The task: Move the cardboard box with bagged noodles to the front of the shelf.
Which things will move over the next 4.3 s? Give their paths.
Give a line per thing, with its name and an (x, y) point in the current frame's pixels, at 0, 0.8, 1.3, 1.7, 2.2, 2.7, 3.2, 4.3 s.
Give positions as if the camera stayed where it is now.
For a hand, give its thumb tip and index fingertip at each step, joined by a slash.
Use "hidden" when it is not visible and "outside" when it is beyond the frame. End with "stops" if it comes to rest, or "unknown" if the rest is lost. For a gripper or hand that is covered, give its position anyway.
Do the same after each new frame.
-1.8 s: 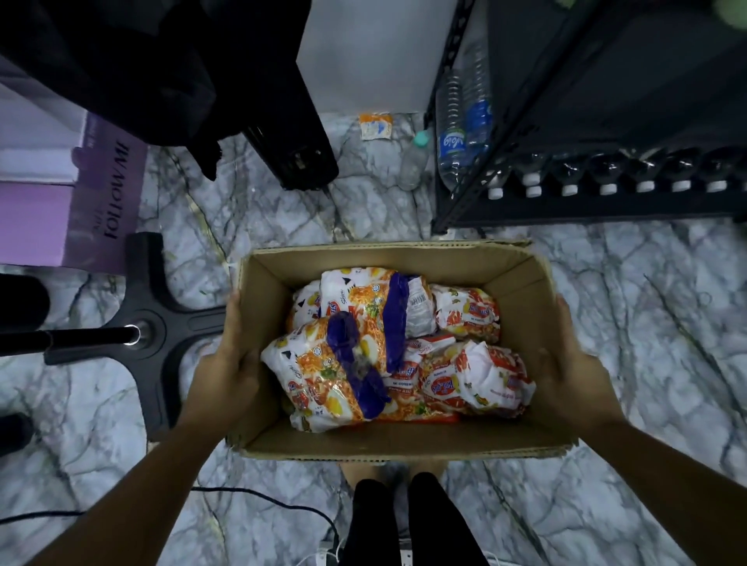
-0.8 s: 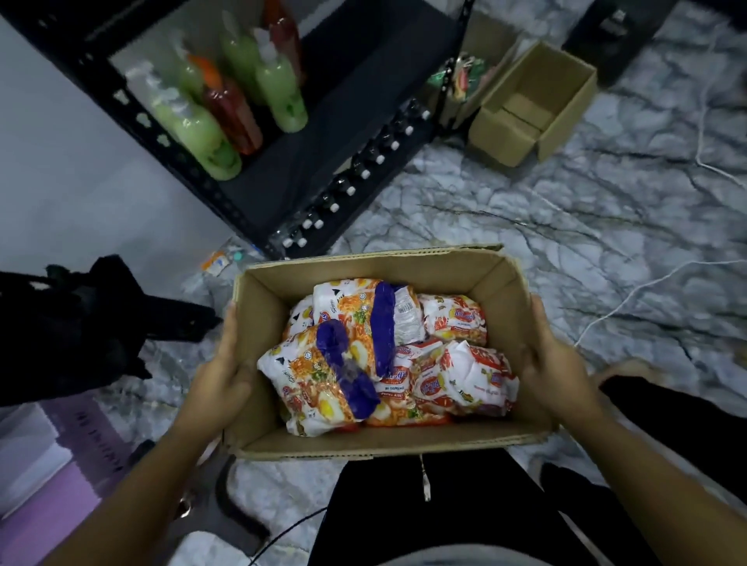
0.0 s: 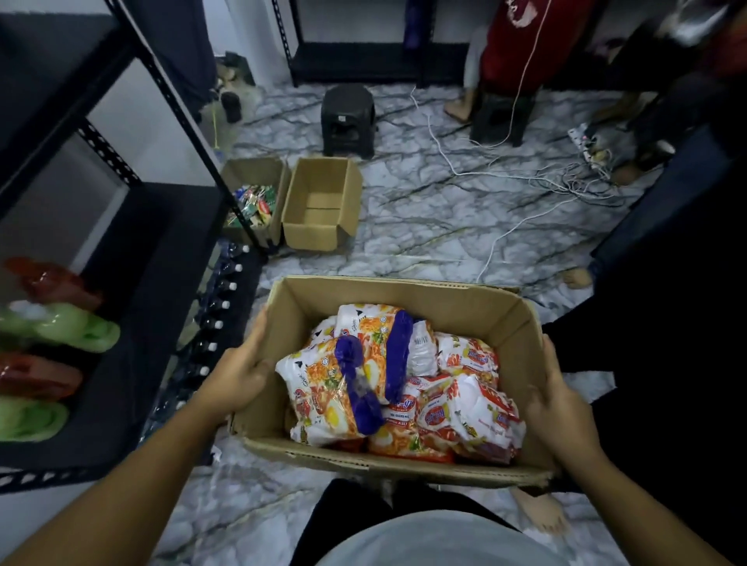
cardboard box of noodles: (394, 379) (420, 228) (429, 166) (386, 156) (305, 192) (280, 216) (270, 237) (251, 316)
left hand: (266, 364)/(267, 303) (326, 209)/(335, 160) (336, 185)/(328, 141) (306, 202)/(280, 163) (257, 280)/(207, 251) (258, 314)/(196, 299) (249, 341)/(184, 326) (237, 385)/(199, 382)
right hand: (535, 396)/(553, 335) (531, 260)/(554, 214) (524, 163)/(526, 122) (457, 125)/(446, 88) (351, 137)/(321, 108) (298, 156)/(261, 137) (290, 177)/(254, 156) (274, 263)/(259, 253)

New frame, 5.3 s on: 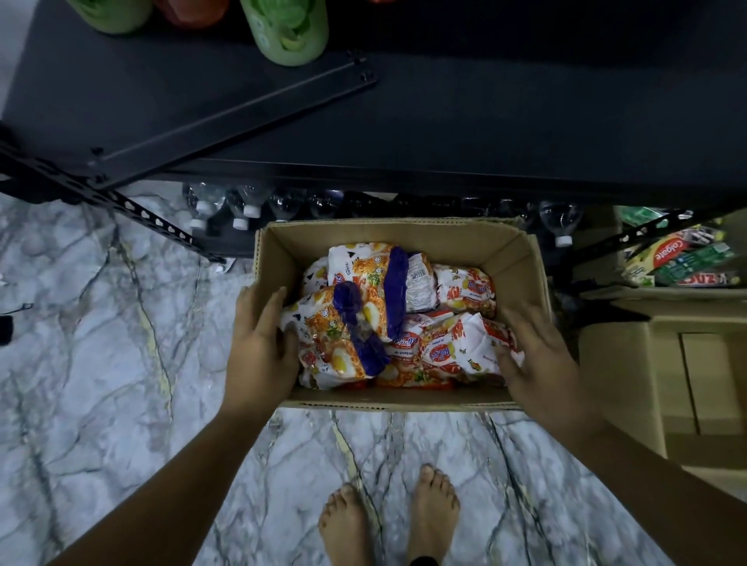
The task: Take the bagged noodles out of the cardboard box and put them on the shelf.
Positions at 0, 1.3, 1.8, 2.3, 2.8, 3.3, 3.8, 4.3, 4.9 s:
red and white noodle bag: (465, 348) (403, 366) (415, 369) (412, 370) (348, 365) (332, 350) (339, 350) (342, 354) hidden
blue and white noodle bag: (333, 336) (373, 285) (418, 302) (411, 307) (428, 347) (427, 339) (424, 340) (436, 342) hidden
left hand: (288, 327)/(282, 289) (365, 308)/(349, 267) (396, 318)/(384, 307) (377, 373)/(390, 349) (358, 387)/(369, 347) (333, 369)/(363, 326) (364, 390)/(372, 319) (365, 388)/(368, 318) unknown
right hand: (499, 348)/(505, 307) (421, 361)/(436, 308) (437, 314)/(446, 271) (425, 327)/(425, 272) (432, 375)/(429, 330) (436, 351)/(426, 305) (422, 376)/(417, 308) (432, 368)/(429, 303) unknown

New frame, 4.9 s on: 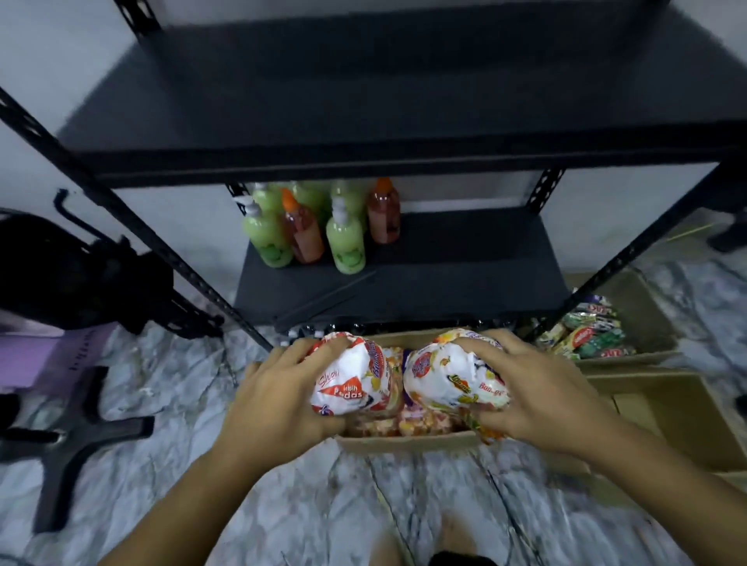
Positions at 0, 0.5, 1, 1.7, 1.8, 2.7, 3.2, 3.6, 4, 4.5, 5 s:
red and white noodle bag: (344, 377) (343, 206) (336, 47) (323, 65) (317, 57) (237, 38) (203, 1) outside outside outside outside
blue and white noodle bag: (455, 376) (553, 213) outside (486, 30) (480, 26) (386, 3) (365, 0) (366, 5) (367, 3) (395, 10) (586, 15)
left hand: (358, 426)/(343, 338) (362, 256)/(350, 98) (367, 41)/outside (332, 52)/outside (345, 48)/outside (275, 35)/outside outside (228, 1)/outside outside (338, 78)/(326, 53) (504, 69)/(476, 42)
right hand: (474, 422)/(453, 343) (576, 270)/(549, 105) (617, 32)/outside (501, 36)/outside (471, 50)/outside (363, 43)/outside (339, 34)/outside (341, 37)/outside (340, 33)/outside (376, 37)/outside (557, 48)/outside

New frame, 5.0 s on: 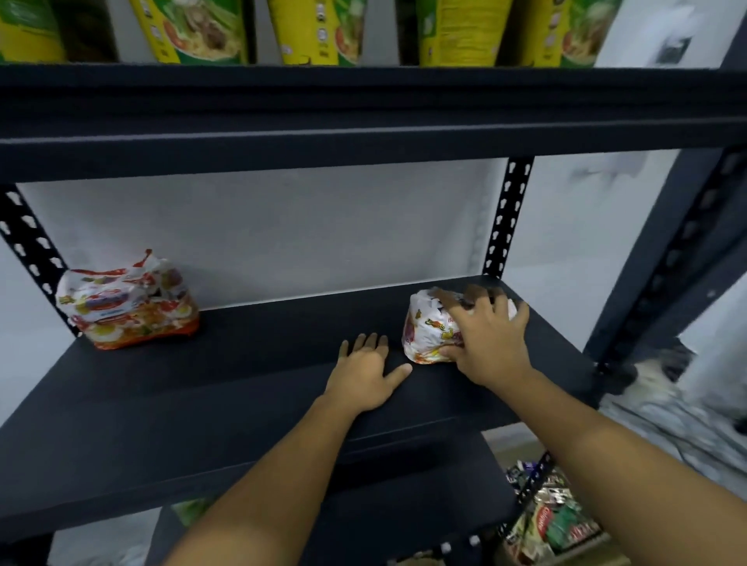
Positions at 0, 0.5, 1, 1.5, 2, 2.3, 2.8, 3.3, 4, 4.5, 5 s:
blue and white noodle bag: (453, 326) (463, 289) (459, 264) (457, 256) (460, 260) (460, 260) (460, 260) (460, 260) hidden hidden hidden
left hand: (407, 364)/(383, 334) (425, 356)/(399, 329) (424, 350)/(398, 324) (424, 350)/(398, 323) (425, 349)/(398, 323) (415, 350)/(392, 329) (381, 404)/(364, 379) outside outside outside outside
right hand: (441, 352)/(443, 296) (465, 308)/(463, 260) (456, 284)/(456, 243) (451, 274)/(453, 228) (438, 340)/(438, 315) (429, 363)/(430, 336) (425, 390)/(414, 360) outside outside outside outside

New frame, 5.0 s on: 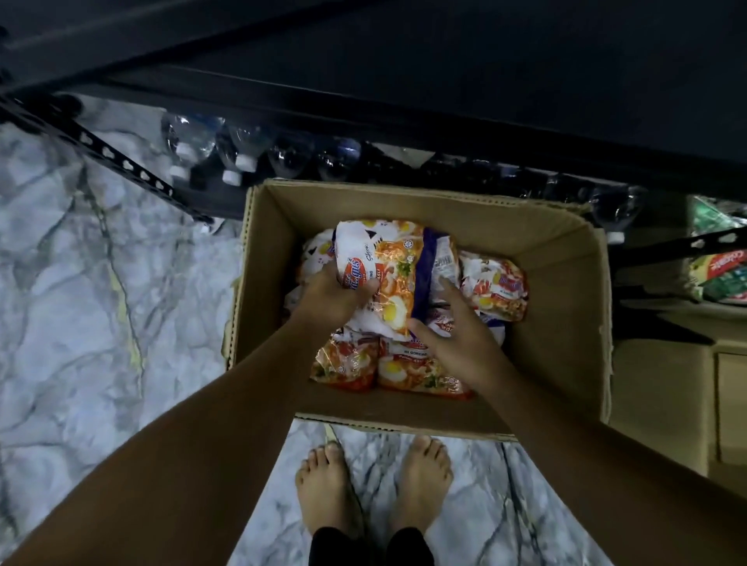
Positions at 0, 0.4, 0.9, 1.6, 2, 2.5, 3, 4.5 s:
blue and white noodle bag: (393, 275) (440, 278) (493, 270) (487, 273) (474, 267) (430, 274) (424, 266) hidden
red and white noodle bag: (420, 364) (420, 364) (434, 351) (440, 356) (379, 299) (347, 297) (350, 291) hidden
left hand: (375, 279)/(362, 271) (427, 303)/(429, 262) (417, 337)/(418, 315) (435, 376)/(434, 318) (393, 339)/(376, 252) (374, 328)/(378, 243) (359, 316)/(371, 255) unknown
right hand: (411, 320)/(439, 276) (424, 301)/(434, 219) (512, 303)/(519, 262) (490, 299)/(507, 231) (473, 312)/(487, 232) (416, 310)/(406, 232) (426, 299)/(409, 241) unknown

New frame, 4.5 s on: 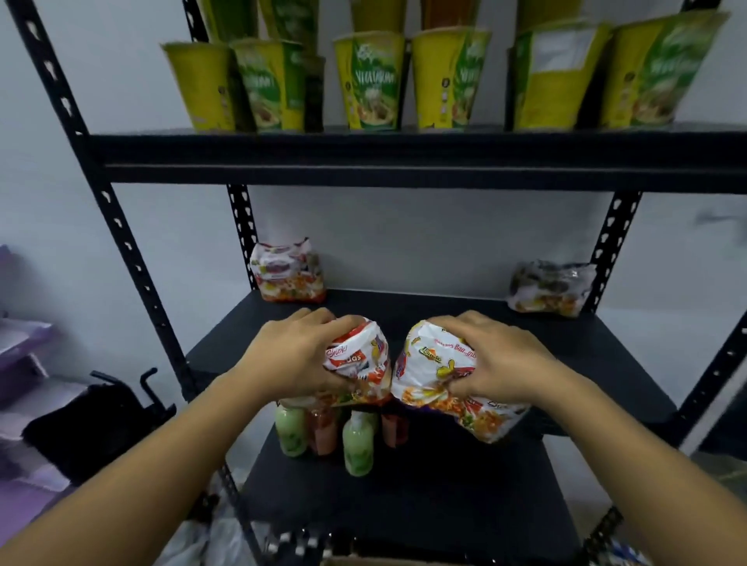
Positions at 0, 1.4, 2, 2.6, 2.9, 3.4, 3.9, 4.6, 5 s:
red and white noodle bag: (287, 273) (287, 273) (287, 273) (287, 273) (274, 265) stops
blue and white noodle bag: (455, 379) (415, 328) (424, 315) (425, 313) (422, 310) (420, 308) (415, 306) (459, 310) (474, 293)
red and white noodle bag: (344, 364) (342, 321) (360, 284) (351, 275) stops
left hand: (359, 385)/(364, 315) (353, 340)/(351, 289) (369, 298)/(369, 257) (362, 287)/(355, 243) (310, 278)/(281, 253) (287, 280)/(279, 260) (314, 306)/(311, 288) (434, 343)/(422, 318) (436, 339)/(424, 317)
right hand: (447, 389)/(424, 318) (402, 362)/(408, 304) (415, 348)/(424, 298) (416, 349)/(422, 296) (412, 345)/(421, 294) (407, 339)/(418, 291) (403, 327)/(410, 281) (457, 328)/(458, 283) (474, 316)/(474, 274)

